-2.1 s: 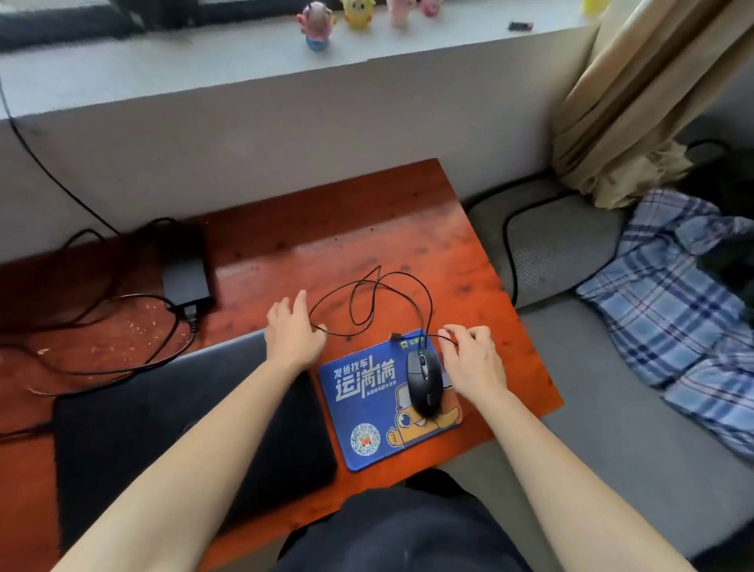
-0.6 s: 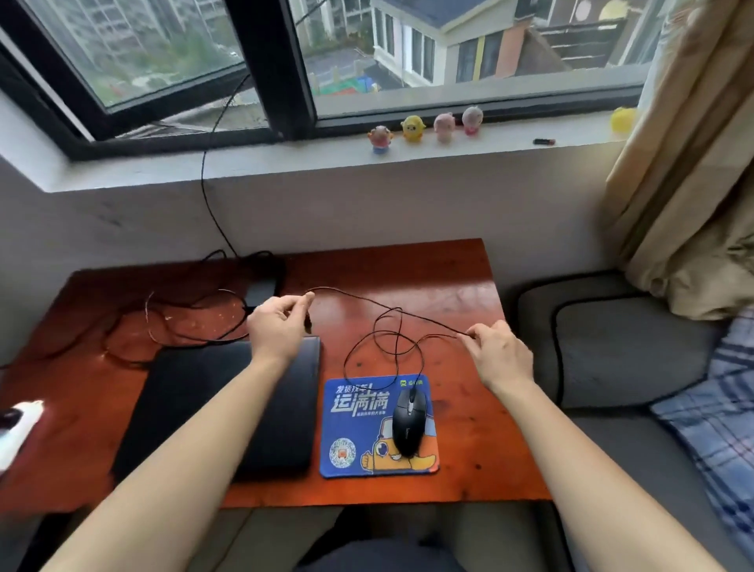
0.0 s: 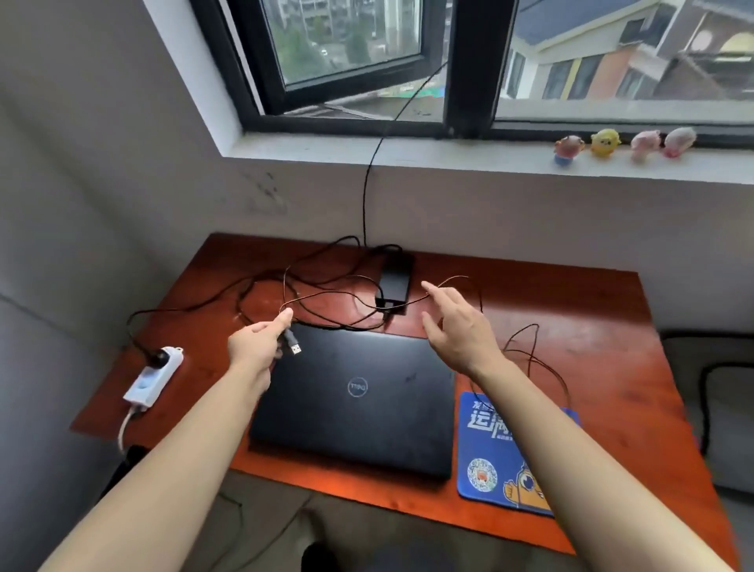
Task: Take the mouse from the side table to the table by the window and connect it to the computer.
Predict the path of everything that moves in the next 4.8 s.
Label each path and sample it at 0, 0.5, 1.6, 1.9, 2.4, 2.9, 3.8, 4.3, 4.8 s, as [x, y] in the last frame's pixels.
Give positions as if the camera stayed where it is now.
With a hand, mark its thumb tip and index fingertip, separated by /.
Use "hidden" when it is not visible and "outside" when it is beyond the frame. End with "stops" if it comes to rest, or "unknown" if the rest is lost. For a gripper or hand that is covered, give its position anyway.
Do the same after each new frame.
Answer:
black mouse cable with USB plug: [291, 341] [237, 325] [228, 344] [231, 360] [236, 362] [233, 361] [250, 375] [268, 377] [269, 373]
left hand: [292, 311]/[290, 328] [234, 310]/[232, 321] [230, 344]/[231, 336] [225, 357]/[226, 354] [221, 350]/[223, 354] [227, 360]/[227, 355] [242, 385]/[249, 364] [256, 373]/[259, 371] [259, 370]/[260, 369]
right hand: [426, 316]/[424, 286] [318, 313]/[330, 291] [337, 321]/[345, 322] [305, 346]/[305, 348] [325, 295]/[331, 290] [279, 340]/[290, 323] [294, 333]/[299, 331] [305, 344]/[309, 328] [302, 342]/[308, 329]

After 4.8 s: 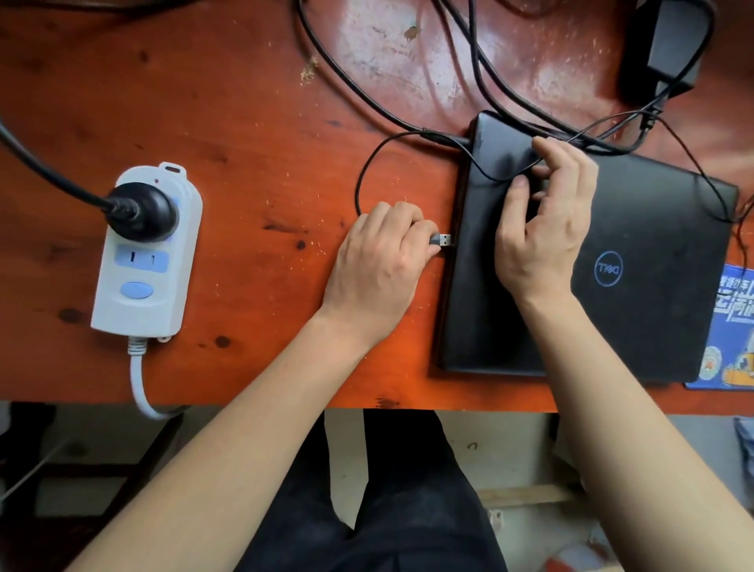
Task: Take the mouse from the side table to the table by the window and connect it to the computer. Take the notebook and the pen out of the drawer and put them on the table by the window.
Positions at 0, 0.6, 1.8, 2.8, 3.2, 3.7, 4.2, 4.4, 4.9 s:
left hand: [431, 239]/[421, 233] [435, 233]/[426, 223] [434, 237]/[429, 211] [432, 237]/[427, 221] [449, 242]/[443, 224] [510, 267]/[465, 230] unknown
right hand: [528, 179]/[539, 145] [527, 179]/[538, 145] [529, 181]/[533, 151] [530, 190]/[530, 158] [582, 285]/[573, 245] [669, 274]/[651, 242] unknown

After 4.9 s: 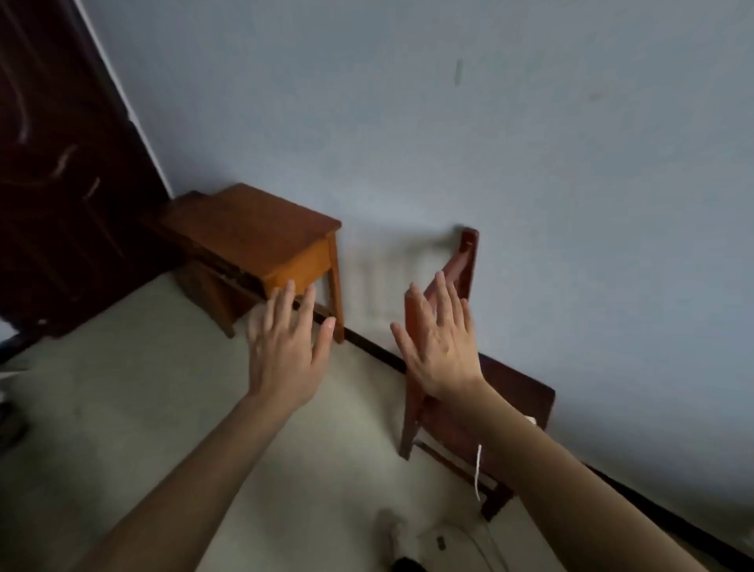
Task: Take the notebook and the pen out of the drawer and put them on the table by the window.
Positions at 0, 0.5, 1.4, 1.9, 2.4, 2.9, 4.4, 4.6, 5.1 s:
wooden drawer: hidden hidden hidden hidden [141, 219] [141, 219] [164, 245] [159, 249] [155, 251]
left hand: [328, 321]/[308, 293] [136, 205]/[115, 194] [59, 157]/[54, 154] [74, 125]/[71, 119] [115, 150]/[122, 144] [132, 204]/[135, 207] [144, 238]/[147, 232] [136, 244]/[134, 236] [138, 239]/[140, 244]
right hand: [397, 322]/[416, 285] [202, 203]/[213, 185] [109, 170]/[124, 157] [116, 137]/[131, 127] [133, 166]/[153, 162] [142, 223]/[163, 228] [167, 249]/[182, 253] [158, 254]/[173, 259] [159, 259]/[173, 270]

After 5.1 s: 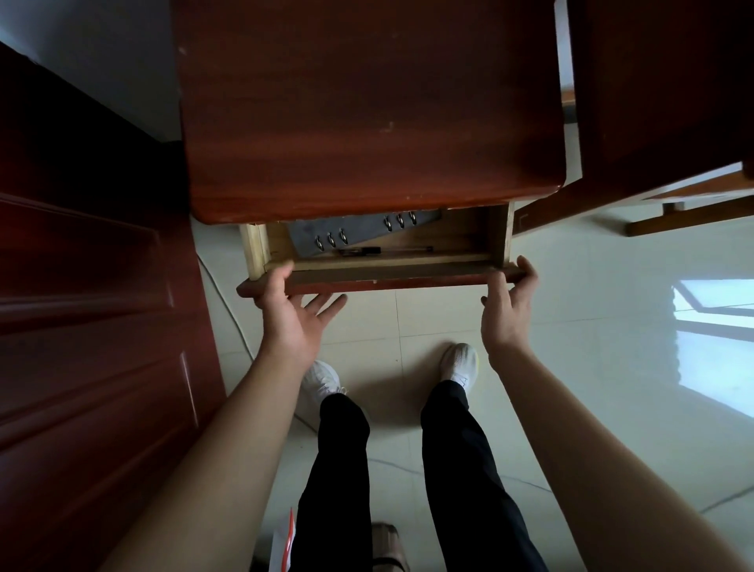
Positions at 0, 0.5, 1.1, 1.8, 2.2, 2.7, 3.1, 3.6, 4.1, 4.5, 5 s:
wooden drawer: [379, 254] [378, 256] [378, 259] [376, 257] [379, 266] [382, 269] [382, 283] [357, 264] [382, 259] [382, 255] [380, 252]
clear pen with black cap: [383, 251] [383, 251] [380, 255] [405, 171] [399, 134] [399, 143] stops
gray ring-bound notebook: [359, 230] [359, 230] [359, 230] [359, 230] [359, 230] [354, 240] [363, 243] [425, 333] [454, 103] [469, 30] [465, 42]
left hand: [301, 266]/[308, 270] [329, 279]/[317, 283] [303, 284]/[256, 264] [306, 286]/[244, 281] [313, 300]/[263, 293] [297, 301]/[259, 288] [242, 273]/[262, 285] [227, 272]/[243, 293] [281, 300]/[294, 293] [248, 253]/[283, 267] [265, 206]/[288, 239]
right hand: [489, 270]/[513, 260] [417, 255]/[413, 250] [400, 254]/[400, 238] [425, 182]/[431, 180] [429, 166]/[442, 146] [395, 223]/[401, 230] [400, 228]/[402, 243] [487, 298]/[475, 294] [521, 134]/[513, 141] [537, 66]/[514, 113] [491, 238]/[483, 244]

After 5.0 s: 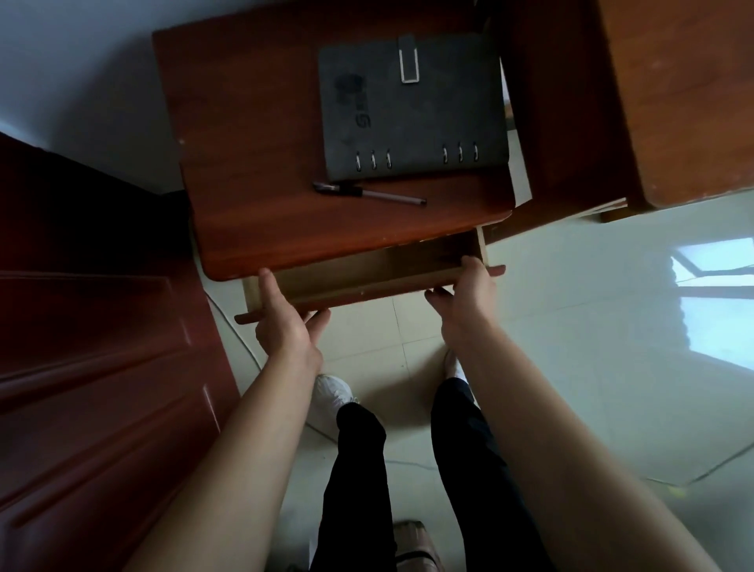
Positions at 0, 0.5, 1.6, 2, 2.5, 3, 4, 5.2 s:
wooden drawer: [370, 276] [365, 262] [353, 262] [353, 262] [353, 262] [353, 262] hidden hidden
clear pen with black cap: [369, 193] [369, 193] [354, 219] [253, 217] [225, 205] [166, 96] hidden hidden
gray ring-bound notebook: [412, 107] [412, 107] [418, 118] [419, 171] [419, 173] [444, 205] hidden hidden
left hand: [265, 264]/[288, 286] [280, 228]/[286, 248] [309, 236]/[315, 220] [241, 270]/[237, 246] [221, 253]/[219, 231] [183, 181]/[175, 153] unknown
right hand: [459, 261]/[454, 265] [439, 218]/[444, 223] [434, 143]/[495, 137] [435, 213]/[508, 203] [414, 214]/[461, 235] [456, 255]/[526, 192] unknown

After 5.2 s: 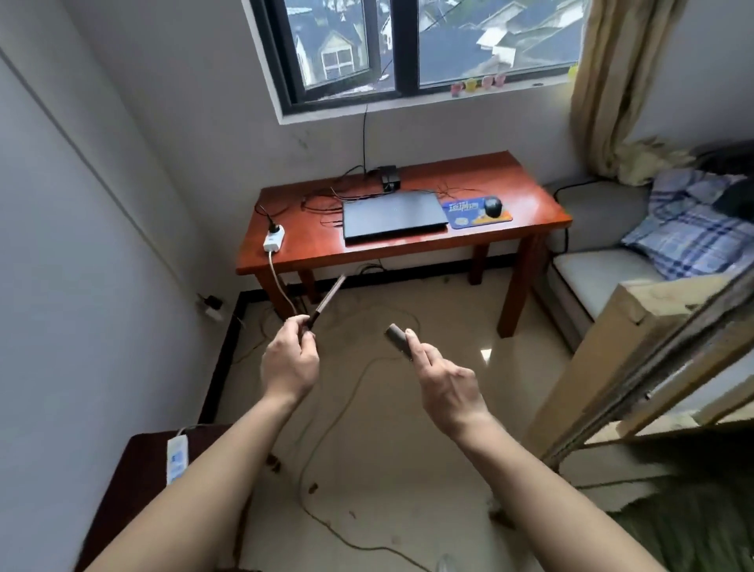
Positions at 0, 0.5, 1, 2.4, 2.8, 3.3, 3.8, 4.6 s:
clear pen with black cap: [324, 302] [362, 196] [411, 161] [447, 169] [439, 165] [441, 169] [461, 174] [461, 173]
gray ring-bound notebook: [403, 342] [412, 224] [459, 177] [505, 158] [503, 158] [499, 171] stops
left hand: [307, 333]/[309, 320] [350, 216]/[352, 212] [399, 172]/[401, 171] [444, 178]/[444, 176] [443, 174]/[441, 171] [445, 178]/[444, 175] [464, 180]/[460, 180] [465, 179]/[461, 182]
right hand: [437, 377]/[414, 330] [433, 246]/[423, 213] [462, 168]/[475, 149] [512, 160]/[514, 164] [493, 169]/[483, 172] [497, 171]/[515, 165] [489, 174]/[510, 171] [494, 176]/[510, 170]

